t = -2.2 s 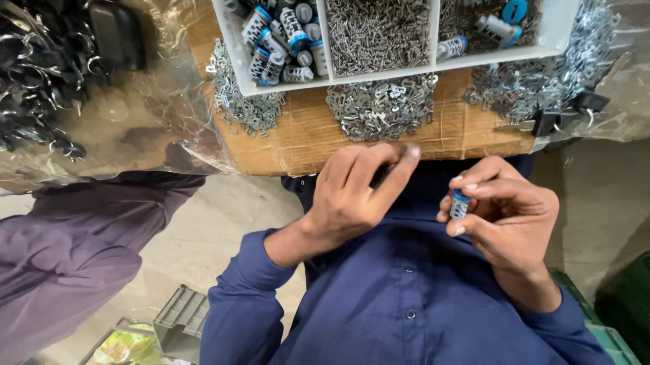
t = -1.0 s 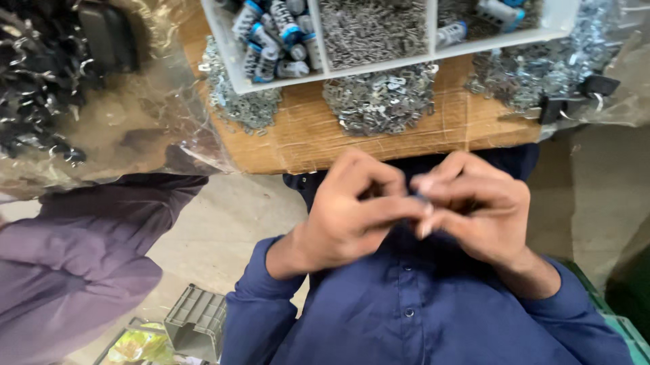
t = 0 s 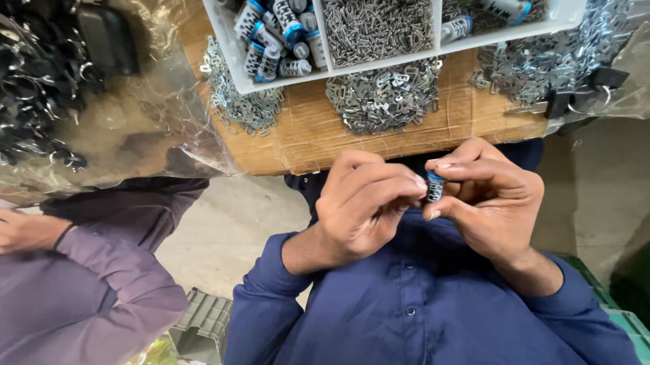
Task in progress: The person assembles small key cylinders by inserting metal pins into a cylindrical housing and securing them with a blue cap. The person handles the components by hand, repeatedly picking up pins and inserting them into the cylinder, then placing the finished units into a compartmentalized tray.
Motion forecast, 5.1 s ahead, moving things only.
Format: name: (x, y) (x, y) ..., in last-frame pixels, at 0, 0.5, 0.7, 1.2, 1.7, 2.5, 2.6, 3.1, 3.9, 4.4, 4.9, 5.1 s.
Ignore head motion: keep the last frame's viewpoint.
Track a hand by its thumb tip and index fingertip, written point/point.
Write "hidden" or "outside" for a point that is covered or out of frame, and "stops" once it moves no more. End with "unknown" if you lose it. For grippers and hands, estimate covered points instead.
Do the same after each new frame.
grey lock cylinder with blue cap: (435, 187) (433, 203) (469, 191) (480, 183) (459, 194) (543, 186) (521, 179) (471, 174) (491, 157) (430, 185) hidden hidden
black-headed keys on a ring: (583, 93) (583, 93) (583, 93) (583, 93) (583, 93) (583, 93) (583, 93) (583, 93) (451, 141) (403, 174) (459, 198) (486, 195)
left hand: (417, 187)/(417, 180) (412, 208)/(416, 179) (412, 145)/(422, 121) (413, 188)/(436, 178) (439, 208)/(468, 196) (478, 151)/(500, 136) (438, 162)/(459, 151) (460, 205)/(497, 194) (469, 160)/(462, 136) (395, 191)/(371, 186) (428, 226)/(448, 219) (466, 232)/(508, 225)
right hand: (429, 204)/(443, 169) (430, 216)/(436, 182) (460, 203)/(475, 175) (471, 199)/(492, 162) (458, 213)/(466, 183) (528, 201)/(553, 165) (510, 199)/(533, 160) (466, 191)/(478, 163) (509, 162)/(504, 150) (428, 186)/(421, 162) (472, 196)/(464, 179) (503, 150)/(503, 94)

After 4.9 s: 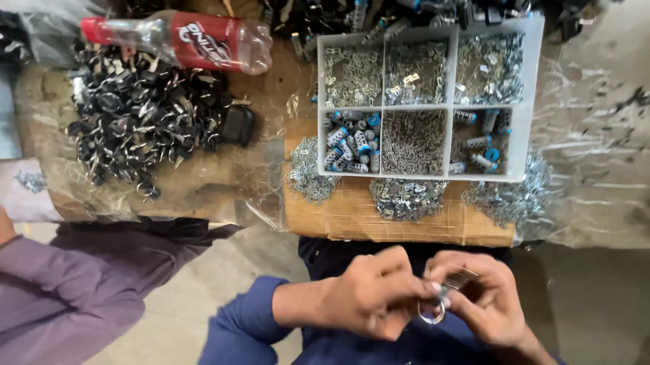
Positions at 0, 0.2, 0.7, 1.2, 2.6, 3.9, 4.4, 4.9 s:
black-headed keys on a ring: (439, 296) (459, 296) hidden hidden hidden hidden hidden hidden
grey lock cylinder with blue cap: (477, 142) (477, 142) (475, 133) (473, 125) (468, 145) (463, 149) (468, 141) (466, 151)
left hand: (414, 301)/(430, 292) (441, 299)/(466, 293) (427, 164)/(425, 162) (423, 165)/(424, 160) (457, 150)/(458, 139) (446, 160)/(448, 146) (441, 155)/(441, 139) (455, 156)/(453, 147)
right hand: (448, 288)/(442, 273) (469, 256)/(468, 219) (508, 164)/(486, 150) (483, 136)/(481, 126) (460, 153)/(478, 138) (456, 152)/(474, 140) (461, 149)/(478, 130) (461, 157)/(479, 140)

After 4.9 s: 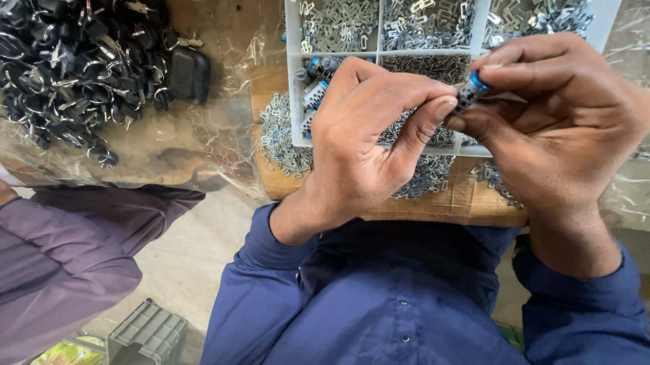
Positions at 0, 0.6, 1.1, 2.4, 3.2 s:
grey lock cylinder with blue cap: (468, 93) (464, 97) (462, 104) (479, 80) (483, 73)
left hand: (450, 104)/(447, 89) (440, 107)/(437, 89) (446, 114)/(437, 104) (451, 98)/(442, 92) (431, 103)/(418, 99)
right hand: (460, 103)/(492, 76) (457, 108)/(489, 81) (453, 120)/(480, 93) (463, 92)/(500, 60) (464, 87)/(503, 52)

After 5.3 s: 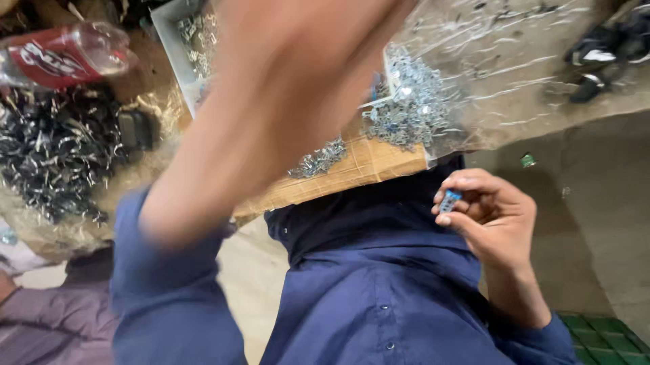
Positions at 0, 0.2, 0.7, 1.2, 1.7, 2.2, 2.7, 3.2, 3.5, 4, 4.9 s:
grey lock cylinder with blue cap: (449, 202) (469, 172) (463, 112) (452, 180) (374, 205) (363, 209) (347, 217) (378, 211) (356, 207) (343, 211) (319, 219)
left hand: (338, 80)/(347, 66) (302, 221)/(305, 209) (373, 168)/(373, 153) (355, 167)/(344, 140) (310, 205)/(307, 192) (345, 203)/(332, 195) (334, 219)/(323, 209) (330, 185)/(327, 160) (305, 199)/(305, 188) (309, 237)/(305, 215) (255, 206)/(244, 195)
right hand: (446, 216)/(461, 188) (463, 188)/(482, 165) (446, 128)/(475, 105) (440, 192)/(465, 163) (371, 220)/(378, 190) (361, 222)/(366, 194) (347, 232)/(351, 209) (372, 224)/(377, 200) (355, 219)/(358, 191) (334, 237)/(333, 214) (323, 231)/(317, 206)

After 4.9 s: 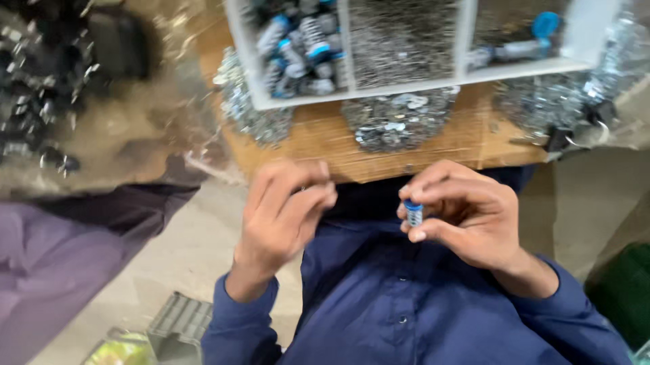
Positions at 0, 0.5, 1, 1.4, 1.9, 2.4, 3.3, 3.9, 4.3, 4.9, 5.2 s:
grey lock cylinder with blue cap: (414, 213) (463, 205) (507, 212) (475, 204) (419, 234) (441, 210) (458, 206) (450, 215) (509, 212) (505, 199) (471, 198)
small flat metal wafer: (494, 127) (494, 127) (494, 127) (399, 164) hidden hidden hidden hidden hidden hidden hidden
left hand: (335, 190)/(333, 181) (461, 213)/(478, 206) (482, 186)/(497, 158) (414, 183)/(427, 175) (411, 237)/(415, 216) (359, 186)/(360, 167) (450, 222)/(456, 216) (447, 229)/(462, 224) (493, 183)/(499, 141) (451, 179)/(463, 170) (467, 212)/(484, 204)
right hand: (416, 227)/(417, 197) (458, 221)/(471, 191) (495, 226)/(512, 202) (469, 217)/(486, 185) (420, 239)/(424, 212) (435, 224)/(445, 197) (454, 220)/(465, 189) (446, 237)/(454, 203) (498, 232)/(510, 201) (495, 219)/(513, 190) (464, 217)/(479, 182)

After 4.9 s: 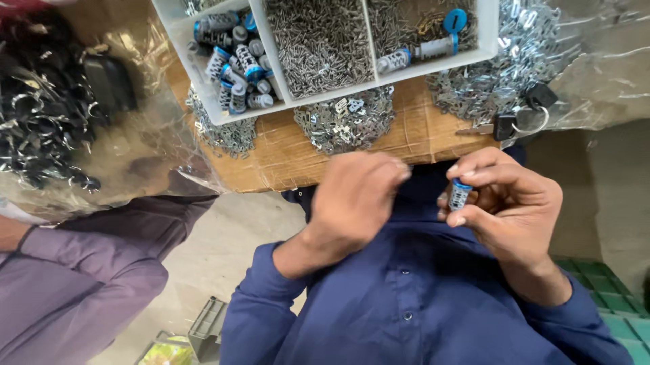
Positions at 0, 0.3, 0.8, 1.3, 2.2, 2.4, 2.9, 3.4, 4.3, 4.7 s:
grey lock cylinder with blue cap: (458, 195) (425, 196) (585, 186) outside (395, 176) hidden hidden hidden hidden hidden
black-headed keys on a ring: (522, 115) (522, 115) (522, 115) (455, 136) (352, 169) (407, 208) hidden hidden hidden hidden
left hand: (397, 179)/(401, 170) (409, 210)/(412, 201) (494, 171)/(505, 142) (486, 129)/(486, 113) (362, 197)/(344, 186) (396, 257)/(393, 239) (311, 26)/(296, 23) outside outside outside
right hand: (451, 215)/(465, 185) (421, 215)/(431, 180) (579, 200)/(586, 172) outside (408, 172)/(403, 161) (416, 221)/(416, 209) outside outside outside outside

